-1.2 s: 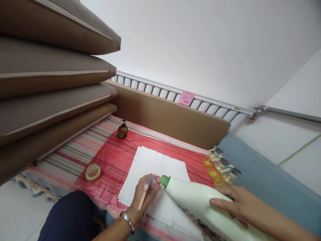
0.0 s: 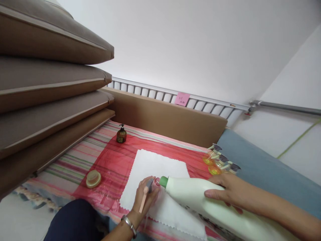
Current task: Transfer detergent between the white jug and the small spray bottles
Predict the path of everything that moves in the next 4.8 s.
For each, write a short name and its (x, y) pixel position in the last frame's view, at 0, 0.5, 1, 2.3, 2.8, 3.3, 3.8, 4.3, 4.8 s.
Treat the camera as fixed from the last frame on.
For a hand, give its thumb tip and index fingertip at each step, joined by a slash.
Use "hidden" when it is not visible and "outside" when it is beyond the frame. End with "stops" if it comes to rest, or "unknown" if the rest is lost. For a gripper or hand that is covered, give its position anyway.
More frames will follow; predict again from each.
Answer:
white detergent jug: (218, 207) (221, 208) hidden (229, 210) (230, 210) stops

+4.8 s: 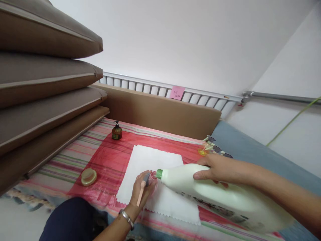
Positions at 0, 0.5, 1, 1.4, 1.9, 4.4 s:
white detergent jug: (221, 193) (220, 193) (220, 191) (219, 190) (220, 190) (182, 163)
right hand: (195, 176)/(203, 179) (195, 175)/(203, 179) (194, 174)/(203, 178) (195, 174)/(203, 177) (195, 174)/(203, 177) (195, 174)/(197, 167)

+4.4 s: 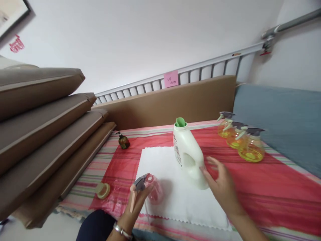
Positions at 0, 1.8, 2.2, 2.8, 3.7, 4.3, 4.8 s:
pink spray bottle: (154, 190) (161, 196) (162, 196) (166, 191) (168, 193) (164, 192) (165, 191)
grey and pink trigger spray head: (139, 184) (93, 156) (130, 165) (138, 168) (136, 165) (134, 167) (136, 168)
left hand: (153, 183)/(149, 174) (118, 140)/(122, 134) (144, 155)/(149, 151) (154, 159)/(158, 159) (152, 158)/(156, 169) (149, 158)/(152, 169) (151, 161)/(155, 172)
right hand: (201, 168)/(205, 159) (175, 195)/(161, 181) (180, 191)/(164, 180) (183, 188)/(166, 179) (181, 189)/(163, 190) (178, 182)/(162, 184) (181, 191)/(168, 178)

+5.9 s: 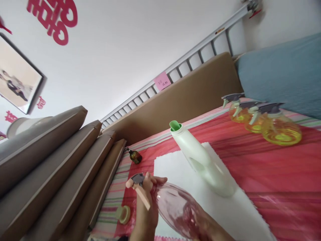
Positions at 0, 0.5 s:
pink spray bottle: (178, 209) (184, 224)
grey and pink trigger spray head: (138, 181) (145, 187)
left hand: (149, 173)/(154, 183) (158, 181)/(161, 194)
right hand: (192, 210)/(178, 202) (195, 212)/(177, 222)

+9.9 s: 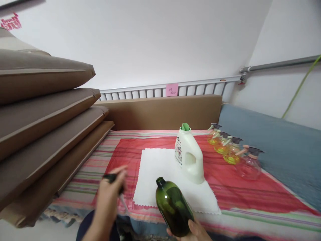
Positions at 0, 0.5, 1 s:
dark green bottle: hidden (165, 196) (157, 190)
black pump head: (112, 179) (149, 189) (150, 183)
left hand: (126, 172)/(125, 166) (161, 190)/(157, 182) (157, 185)/(155, 178)

